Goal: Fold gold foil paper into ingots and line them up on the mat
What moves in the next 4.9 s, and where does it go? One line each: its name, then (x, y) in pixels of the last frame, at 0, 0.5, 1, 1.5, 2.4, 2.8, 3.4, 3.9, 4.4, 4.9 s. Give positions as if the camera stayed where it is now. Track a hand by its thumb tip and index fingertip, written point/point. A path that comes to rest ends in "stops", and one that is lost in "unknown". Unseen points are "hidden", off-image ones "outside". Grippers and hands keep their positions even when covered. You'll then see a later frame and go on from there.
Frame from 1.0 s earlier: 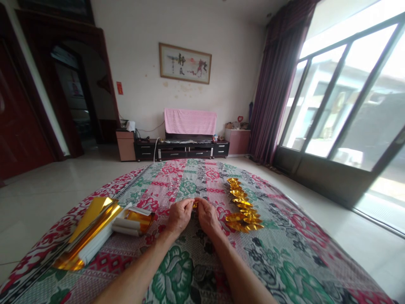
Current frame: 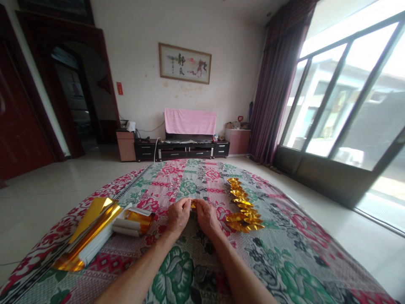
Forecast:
left hand: (190, 201)/(194, 200) (195, 204)/(192, 192) (194, 202)/(195, 196) (192, 202)/(194, 196) (193, 203)/(196, 202) (194, 204)/(195, 204) (193, 204)/(196, 204) (193, 204)/(196, 204) (191, 205)/(196, 203) (192, 203)/(195, 200)

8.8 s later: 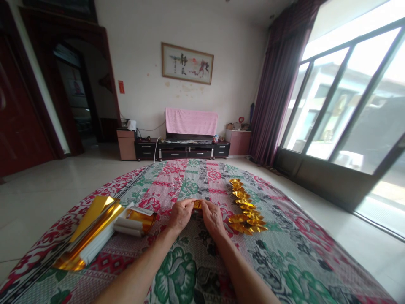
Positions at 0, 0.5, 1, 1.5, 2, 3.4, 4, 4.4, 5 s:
left hand: (193, 202)/(197, 200) (193, 203)/(197, 200) (193, 202)/(198, 200) (192, 202)/(197, 199) (192, 201)/(197, 200) (189, 196)/(193, 194) (187, 199)/(192, 193) (188, 199)/(194, 197) (187, 201)/(191, 199)

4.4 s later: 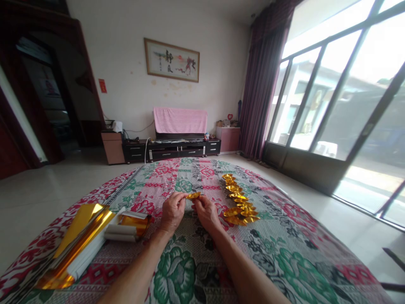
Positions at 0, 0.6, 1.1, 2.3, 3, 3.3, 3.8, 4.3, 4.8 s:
small gold foil ingot: (193, 196) (192, 196) (195, 196) (236, 203) (236, 204) (236, 204) (241, 206) stops
left hand: (182, 198)/(188, 195) (182, 199)/(186, 198) (185, 198)/(190, 196) (222, 204)/(227, 205) (225, 205)/(229, 206) (223, 206)/(229, 202) (200, 210)/(203, 212) (191, 226)/(196, 224) (190, 228)/(195, 220)
right hand: (196, 199)/(191, 199) (200, 201)/(194, 200) (205, 200)/(198, 197) (249, 201)/(240, 196) (248, 202)/(238, 198) (248, 201)/(238, 198) (217, 208)/(208, 205) (199, 226)/(193, 223) (196, 227)/(193, 224)

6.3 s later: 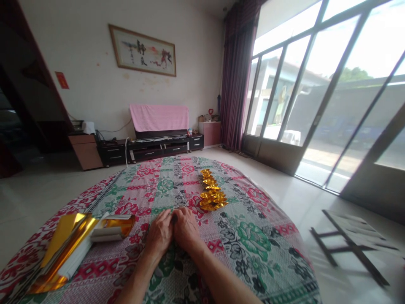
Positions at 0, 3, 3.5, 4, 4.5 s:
white-backed gold foil sheet: (118, 224) (129, 218) (120, 218) (146, 200) (158, 200)
left hand: (171, 220)/(175, 214) (140, 210)/(139, 199) (143, 210)/(145, 198) (139, 208)/(135, 198) (144, 211)/(145, 196)
right hand: (177, 220)/(172, 216) (141, 212)/(136, 218) (142, 211)/(137, 217) (155, 199)/(150, 196) (166, 197)/(163, 192)

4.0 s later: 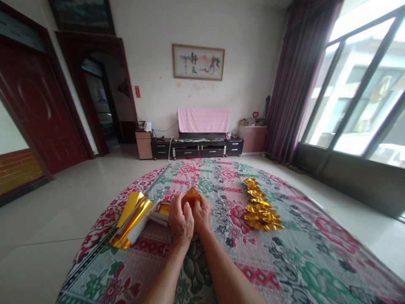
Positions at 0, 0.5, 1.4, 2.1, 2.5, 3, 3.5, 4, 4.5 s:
white-backed gold foil sheet: (191, 197) (202, 200) (212, 209) (216, 213) (219, 202) (217, 202) (214, 201) (219, 204) (219, 204)
left hand: (186, 204)/(183, 193) (190, 208)/(192, 194) (208, 216)/(210, 219) (207, 215)/(210, 211) (209, 207)/(214, 198) (210, 204)/(213, 202) (208, 204)/(206, 192) (213, 206)/(213, 203) (212, 205)/(212, 201)
right hand: (198, 199)/(194, 194) (209, 199)/(206, 194) (218, 206)/(214, 203) (220, 204)/(215, 201) (223, 204)/(218, 200) (223, 205)/(218, 200) (222, 205)/(216, 201) (222, 206)/(217, 202) (219, 209)/(216, 200)

